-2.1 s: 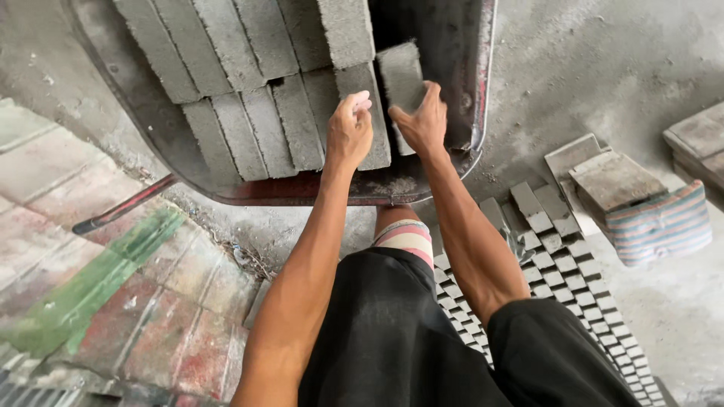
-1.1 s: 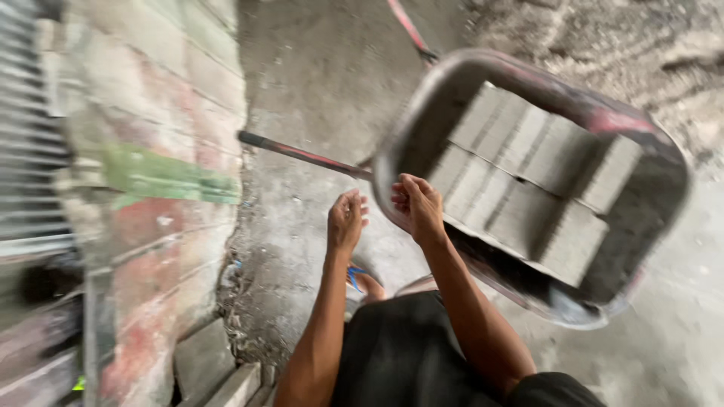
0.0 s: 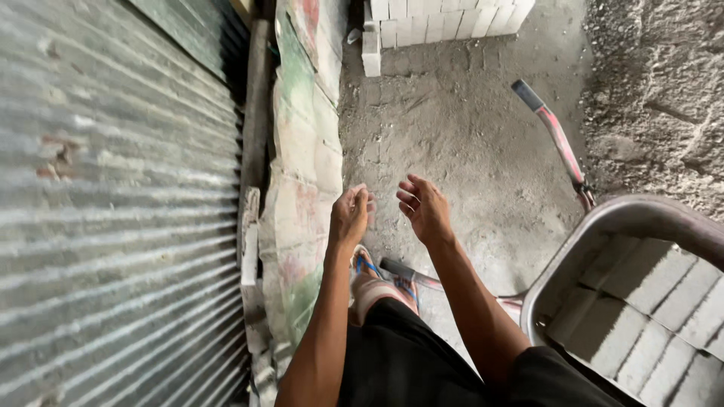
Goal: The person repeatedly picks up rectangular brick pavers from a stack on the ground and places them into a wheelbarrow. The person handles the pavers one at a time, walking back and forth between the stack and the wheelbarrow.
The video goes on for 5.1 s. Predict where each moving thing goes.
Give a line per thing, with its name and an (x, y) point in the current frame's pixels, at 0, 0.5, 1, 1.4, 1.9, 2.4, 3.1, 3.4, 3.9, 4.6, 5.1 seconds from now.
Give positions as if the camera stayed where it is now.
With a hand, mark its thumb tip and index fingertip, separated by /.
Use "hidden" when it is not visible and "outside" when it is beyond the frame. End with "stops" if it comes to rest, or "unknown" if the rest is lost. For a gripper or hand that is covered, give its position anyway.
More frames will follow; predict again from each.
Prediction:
gray rectangular brick paver: (371, 54) (371, 54) (371, 54) (371, 54) (371, 54) (464, 2) (632, 60) (676, 66) outside outside outside
left hand: (368, 196)/(367, 193) (355, 91)/(356, 99) (369, 21)/(368, 32) (370, 52)/(356, 57) (378, 55)/(360, 51) outside (646, 19)/(690, 14) (697, 9)/outside outside outside outside
right hand: (414, 186)/(410, 183) (423, 80)/(414, 86) outside (399, 15)/(387, 35) (401, 19)/(395, 39) outside (645, 48)/(680, 41) (687, 48)/(723, 53) outside outside outside

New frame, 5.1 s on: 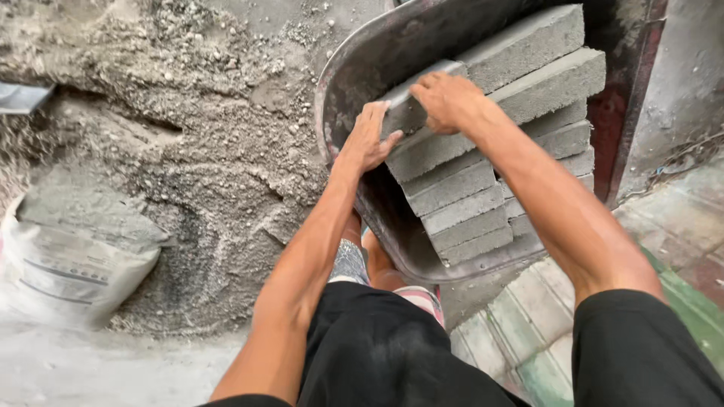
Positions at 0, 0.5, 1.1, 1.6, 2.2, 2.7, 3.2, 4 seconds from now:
gray rectangular brick paver: (416, 99) (367, 159) stops
left hand: (402, 140)/(392, 109) (404, 265)/(403, 251) outside outside outside outside outside outside
right hand: (433, 124)/(414, 94) (432, 256)/(426, 233) (334, 396)/(333, 387) outside outside outside outside outside

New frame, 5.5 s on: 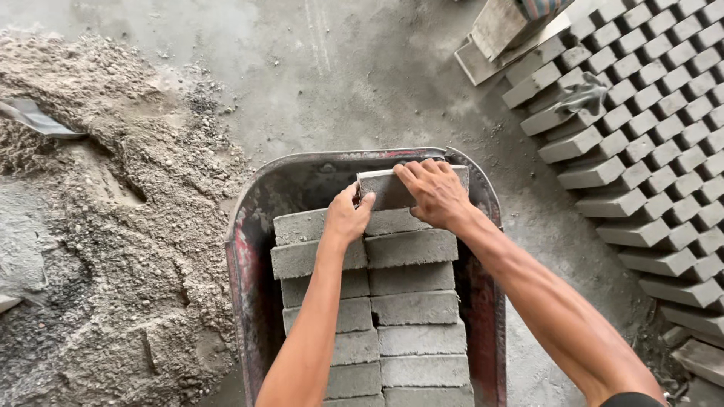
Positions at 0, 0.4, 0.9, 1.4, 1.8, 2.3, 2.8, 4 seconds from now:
gray rectangular brick paver: (407, 187) (399, 185) (387, 206) stops
left hand: (374, 201)/(358, 190) (367, 197)/(358, 190) (354, 259)/(349, 249) outside outside outside outside outside
right hand: (418, 217)/(400, 175) (406, 211)/(389, 175) (386, 272)/(388, 230) outside outside outside outside outside

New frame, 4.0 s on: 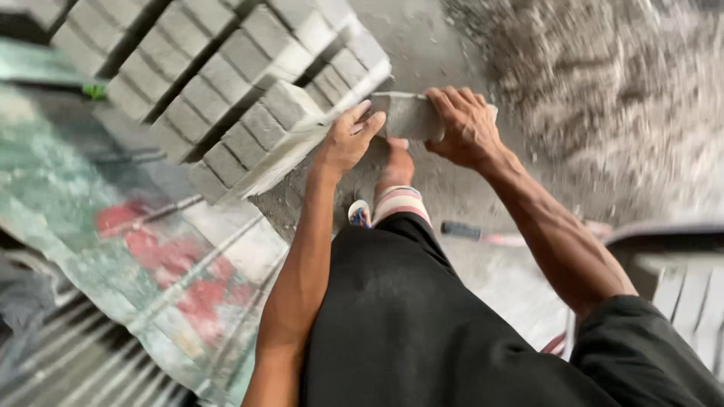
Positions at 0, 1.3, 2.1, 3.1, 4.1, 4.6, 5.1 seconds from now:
gray rectangular brick paver: (414, 116) outside outside outside stops
gray rectangular brick paver: (290, 105) (290, 105) (290, 105) (290, 105) (290, 105) (294, 101) (243, 68)
left hand: (387, 123)/(370, 113) outside outside (580, 262)/(551, 242) (227, 135)/(236, 143) (225, 100)/(239, 138) (242, 114)/(256, 143)
right hand: (427, 155)/(430, 103) outside outside (647, 267)/(636, 246) (243, 91)/(247, 84) (285, 71)/(289, 65) (230, 53)/(242, 20)

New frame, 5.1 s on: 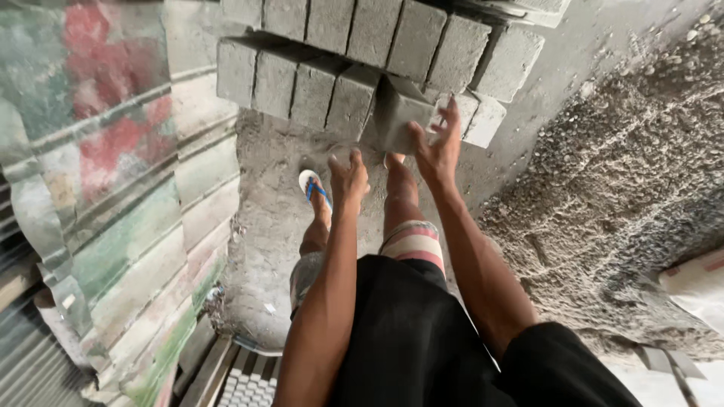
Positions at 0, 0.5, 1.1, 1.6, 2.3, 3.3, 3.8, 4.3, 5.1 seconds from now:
gray rectangular brick paver: (403, 114) (446, 152) (429, 386) outside outside outside outside stops
left hand: (356, 155)/(335, 164) (388, 169)/(377, 166) (461, 381)/(456, 343) outside outside outside outside outside (281, 282)/(289, 253)
right hand: (413, 128)/(456, 105) (448, 172)/(488, 165) (403, 400)/(402, 396) outside outside outside outside outside (333, 319)/(345, 294)

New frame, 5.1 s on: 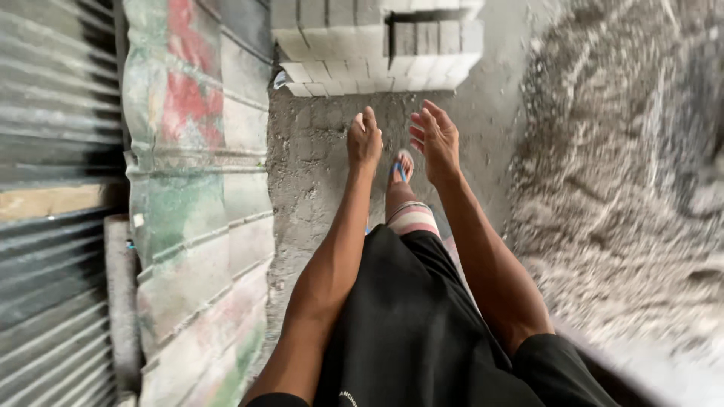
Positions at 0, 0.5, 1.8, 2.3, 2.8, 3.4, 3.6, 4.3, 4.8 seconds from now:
gray rectangular brick paver: (369, 16) (377, 15) (455, 3) (519, 173) (522, 401) outside outside outside outside
left hand: (368, 116)/(363, 122) (367, 4)/(373, 32) outside (548, 104)/(513, 118) (575, 383)/(545, 364) outside outside outside outside
right hand: (426, 117)/(427, 110) outside outside (542, 227)/(526, 207) outside outside outside outside outside

